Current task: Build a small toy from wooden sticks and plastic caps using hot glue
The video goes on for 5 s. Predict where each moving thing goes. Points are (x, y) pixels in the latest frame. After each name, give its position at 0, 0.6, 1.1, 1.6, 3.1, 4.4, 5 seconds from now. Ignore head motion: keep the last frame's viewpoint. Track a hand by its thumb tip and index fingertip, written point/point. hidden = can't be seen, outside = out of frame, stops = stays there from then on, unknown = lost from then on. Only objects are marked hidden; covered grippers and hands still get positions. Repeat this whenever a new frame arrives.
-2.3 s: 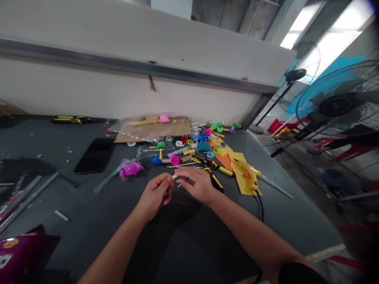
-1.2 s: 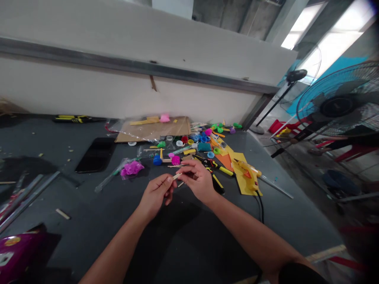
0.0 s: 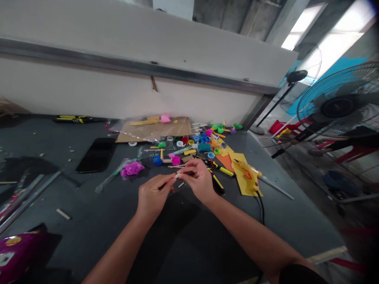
left hand: (174, 180)/(178, 177) (172, 178)/(172, 175) (170, 176)/(171, 174) (169, 176)/(170, 174) (173, 179)/(174, 178) (174, 179)/(177, 177) (174, 176)/(177, 174)
right hand: (179, 175)/(187, 166) (181, 176)/(184, 163) (184, 173)/(186, 174) (204, 157)/(202, 162) (179, 177)/(177, 174) (179, 174)/(178, 173) (180, 173)/(178, 169)

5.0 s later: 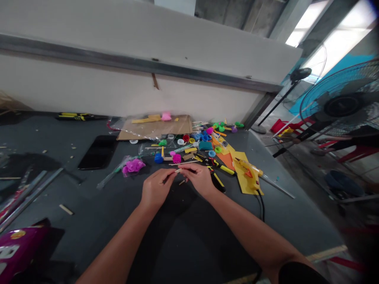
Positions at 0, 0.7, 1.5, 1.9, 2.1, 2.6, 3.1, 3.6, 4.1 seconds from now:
flat wooden stick piece: (178, 171) (175, 172) (175, 169) (176, 171) (178, 175) (182, 179) (182, 180) (181, 175) (164, 164)
yellow hot glue gun: (251, 173) (262, 169) (271, 166) (203, 157) (198, 159) (202, 160) (200, 160) (200, 160) (191, 168)
left hand: (175, 174)/(177, 171) (171, 174)/(173, 173) (171, 173)/(170, 173) (172, 175)/(173, 174) (176, 178)/(178, 176) (180, 178)/(181, 182) (181, 180)/(182, 183) (177, 182)/(181, 182) (160, 172)/(164, 170)
right hand: (181, 170)/(178, 167) (228, 157)/(226, 152) (261, 176)/(264, 177) (187, 169)/(189, 167) (182, 172)/(184, 169) (186, 173)/(187, 172) (183, 174)/(184, 173) (183, 173)/(184, 171) (191, 175)/(184, 174)

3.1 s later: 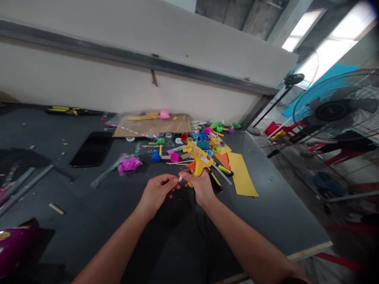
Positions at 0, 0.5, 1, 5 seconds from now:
flat wooden stick piece: (180, 179) (179, 175) (163, 163) (162, 162)
yellow hot glue gun: (200, 159) (200, 160) (191, 167) (189, 170)
left hand: (179, 179)/(180, 183) (175, 181)/(179, 181) (158, 171)/(162, 169) (158, 168)/(162, 167)
right hand: (182, 173)/(183, 173) (182, 172)/(183, 171) (190, 174)/(183, 173) (182, 174)/(181, 174)

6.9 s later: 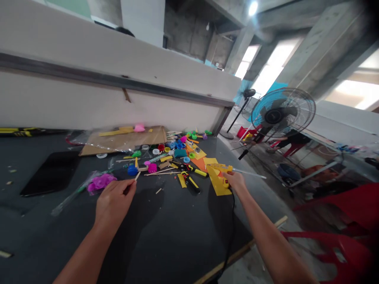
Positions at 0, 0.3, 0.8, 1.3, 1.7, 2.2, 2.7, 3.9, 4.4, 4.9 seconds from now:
flat wooden stick piece: (137, 176) (142, 178) (145, 180) (153, 185) (155, 189) (154, 189) (155, 189) (152, 187) stops
short thin wooden stick: (159, 191) (159, 191) (156, 192) (160, 179) (156, 184) (155, 184) stops
left hand: (135, 182)/(136, 182) (138, 184)/(141, 183) (141, 186)/(143, 185) (147, 190)/(151, 190) (151, 192)/(153, 195) (148, 192)/(152, 195) (149, 192)/(152, 195) (149, 189)/(151, 191) stops
right hand: (222, 173)/(224, 179) (219, 170)/(223, 174) (158, 192)/(158, 192) (164, 179)/(161, 179) (158, 182)/(157, 184) (159, 182)/(156, 183) (158, 182)/(157, 183) (157, 182)/(155, 184) (157, 183)/(156, 185) (161, 181)/(154, 177)

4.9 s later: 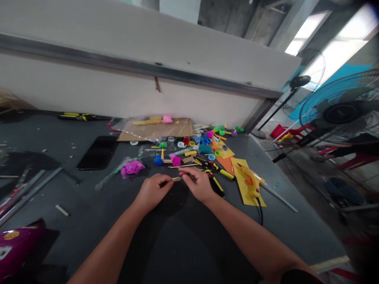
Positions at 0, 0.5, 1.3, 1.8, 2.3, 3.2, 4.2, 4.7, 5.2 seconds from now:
left hand: (171, 183)/(173, 185) (174, 181)/(175, 185) (172, 178)/(173, 185) (172, 178)/(173, 182) (172, 178)/(175, 181) (172, 178)/(174, 184) (173, 179)/(173, 177) (173, 177)/(172, 175) (173, 176)/(171, 181)

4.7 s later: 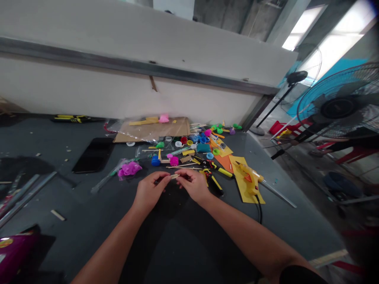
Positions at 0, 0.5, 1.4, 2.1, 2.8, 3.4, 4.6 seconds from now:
left hand: (170, 177)/(170, 176) (171, 177)/(169, 181) (171, 178)/(171, 184) (171, 178)/(172, 184) (169, 177)/(169, 182) (169, 178)/(169, 184) (170, 182)/(169, 187)
right hand: (177, 178)/(175, 173) (176, 179)/(173, 173) (178, 178)/(175, 173) (177, 174)/(177, 177) (180, 172)/(176, 171) (194, 161)/(194, 167) (194, 163)/(196, 172)

